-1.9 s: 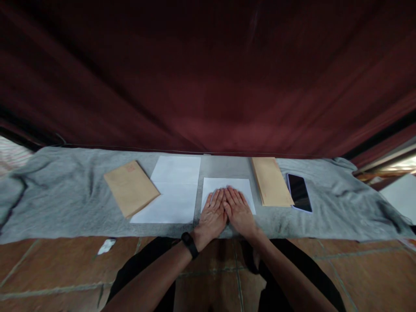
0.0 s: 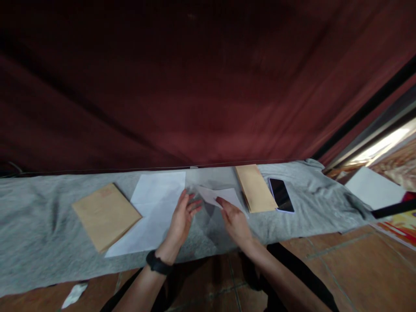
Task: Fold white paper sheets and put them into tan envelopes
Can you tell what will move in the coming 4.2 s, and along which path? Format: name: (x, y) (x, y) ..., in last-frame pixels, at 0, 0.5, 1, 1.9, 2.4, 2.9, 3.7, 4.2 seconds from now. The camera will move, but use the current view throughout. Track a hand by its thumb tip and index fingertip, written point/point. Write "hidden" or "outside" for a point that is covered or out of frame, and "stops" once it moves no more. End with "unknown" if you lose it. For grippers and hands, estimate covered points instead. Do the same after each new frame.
folded white paper sheet: (220, 198) (222, 197) (220, 201) (217, 207) stops
left hand: (190, 197)/(188, 190) (204, 204)/(195, 190) unknown
right hand: (223, 210)/(215, 200) (238, 196)/(236, 192) (235, 213)/(233, 219) (224, 214)/(218, 201) (227, 212)/(222, 199) (227, 210)/(222, 199) (226, 208)/(219, 200) (217, 211)/(210, 201)

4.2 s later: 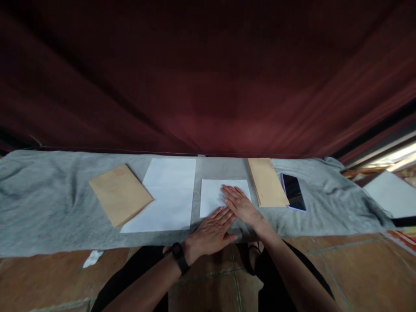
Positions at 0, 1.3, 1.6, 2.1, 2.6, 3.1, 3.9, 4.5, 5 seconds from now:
left hand: (237, 238)/(238, 217) (217, 195)/(210, 181) (221, 197)/(221, 183) (217, 196)/(210, 182) (224, 209)/(228, 196) (224, 209)/(225, 195) (219, 226)/(211, 206) (221, 229)/(215, 209) (219, 227)/(214, 208)
right hand: (227, 201)/(220, 191) (232, 194)/(238, 182) (226, 197)/(226, 185) (228, 196)/(236, 183) (230, 197)/(238, 184) (233, 204)/(241, 190) (241, 223)/(249, 208) (242, 228)/(250, 212) (241, 228)/(249, 213)

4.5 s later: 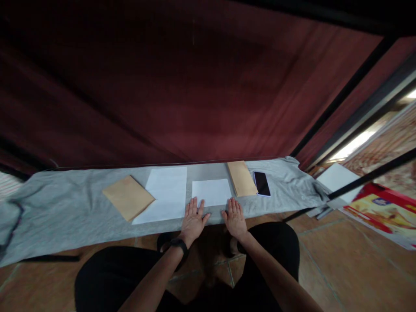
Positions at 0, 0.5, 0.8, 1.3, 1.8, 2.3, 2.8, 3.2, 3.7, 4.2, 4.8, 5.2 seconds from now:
left hand: (208, 215)/(203, 201) (207, 214)/(203, 201) (206, 214)/(203, 200) (207, 215)/(202, 201) (206, 215)/(203, 200) (210, 200)/(208, 191) (209, 193)/(206, 183) (207, 193)/(206, 184) (207, 193)/(202, 183) (206, 200)/(203, 190) (212, 207)/(213, 194) (215, 206)/(216, 195)
right hand: (224, 212)/(229, 200) (223, 213)/(229, 201) (217, 200)/(219, 192) (211, 197)/(211, 188) (211, 190)/(210, 184) (213, 193)/(211, 185) (216, 193)/(217, 184) (212, 190)/(212, 182) (214, 189)/(219, 180) (216, 197)/(220, 186) (218, 205)/(217, 194) (218, 210)/(216, 200)

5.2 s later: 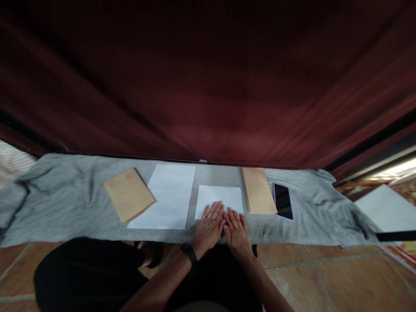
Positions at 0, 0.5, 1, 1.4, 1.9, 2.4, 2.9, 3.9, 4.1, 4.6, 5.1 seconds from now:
left hand: (222, 221)/(224, 207) (226, 204)/(222, 190) (219, 203)/(215, 190) (214, 204)/(212, 191) (211, 211)/(209, 196) (212, 214)/(215, 200) (219, 203)/(221, 191) (213, 205)/(208, 192) (212, 210)/(207, 195) (217, 228)/(222, 214) (218, 232)/(218, 213)
right hand: (225, 227)/(224, 214) (223, 228)/(221, 215) (226, 221)/(225, 207) (220, 207)/(222, 194) (225, 202)/(231, 191) (221, 226)/(220, 212) (225, 221)/(222, 210) (224, 198)/(230, 187) (224, 198)/(231, 188) (226, 219)/(229, 205) (233, 227)/(239, 212)

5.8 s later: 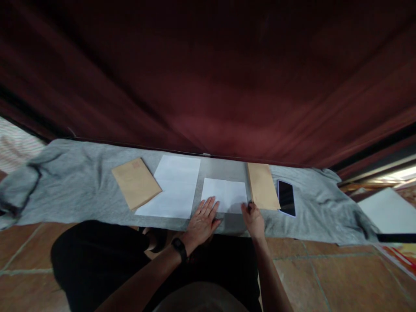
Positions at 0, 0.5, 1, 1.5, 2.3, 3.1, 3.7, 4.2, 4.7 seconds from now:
folded white paper sheet: (224, 196) (236, 179) (218, 198) stops
left hand: (220, 221)/(220, 204) (208, 213)/(206, 196) (197, 209)/(197, 195) (229, 212)/(232, 201) (222, 206)/(223, 192) (211, 223)/(220, 215) (209, 223)/(217, 212) (210, 224)/(217, 211) (204, 220)/(210, 215)
right hand: (244, 205)/(245, 209) (254, 190)/(251, 191) (234, 217)/(226, 214) (232, 226)/(224, 215) (230, 227)/(224, 213) (222, 212)/(218, 201) (221, 189)/(224, 178) (219, 207)/(221, 193) (231, 228)/(228, 213)

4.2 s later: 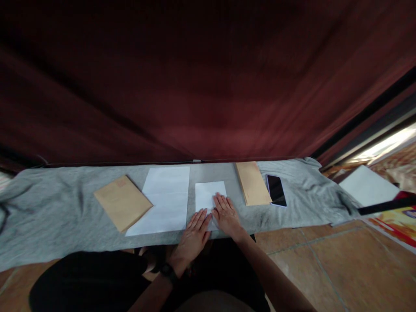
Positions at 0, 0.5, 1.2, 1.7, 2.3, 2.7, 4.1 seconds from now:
left hand: (207, 231)/(212, 216) (200, 228)/(206, 221) (199, 216)/(199, 218) (198, 205)/(197, 207) (198, 198)/(194, 199) (198, 198)/(195, 197) (215, 204)/(212, 192)
right hand: (214, 212)/(214, 198) (228, 230)/(223, 215) (229, 212)/(227, 213) (226, 202)/(227, 203) (224, 195)/(228, 198) (224, 194)/(226, 192) (219, 203)/(215, 192)

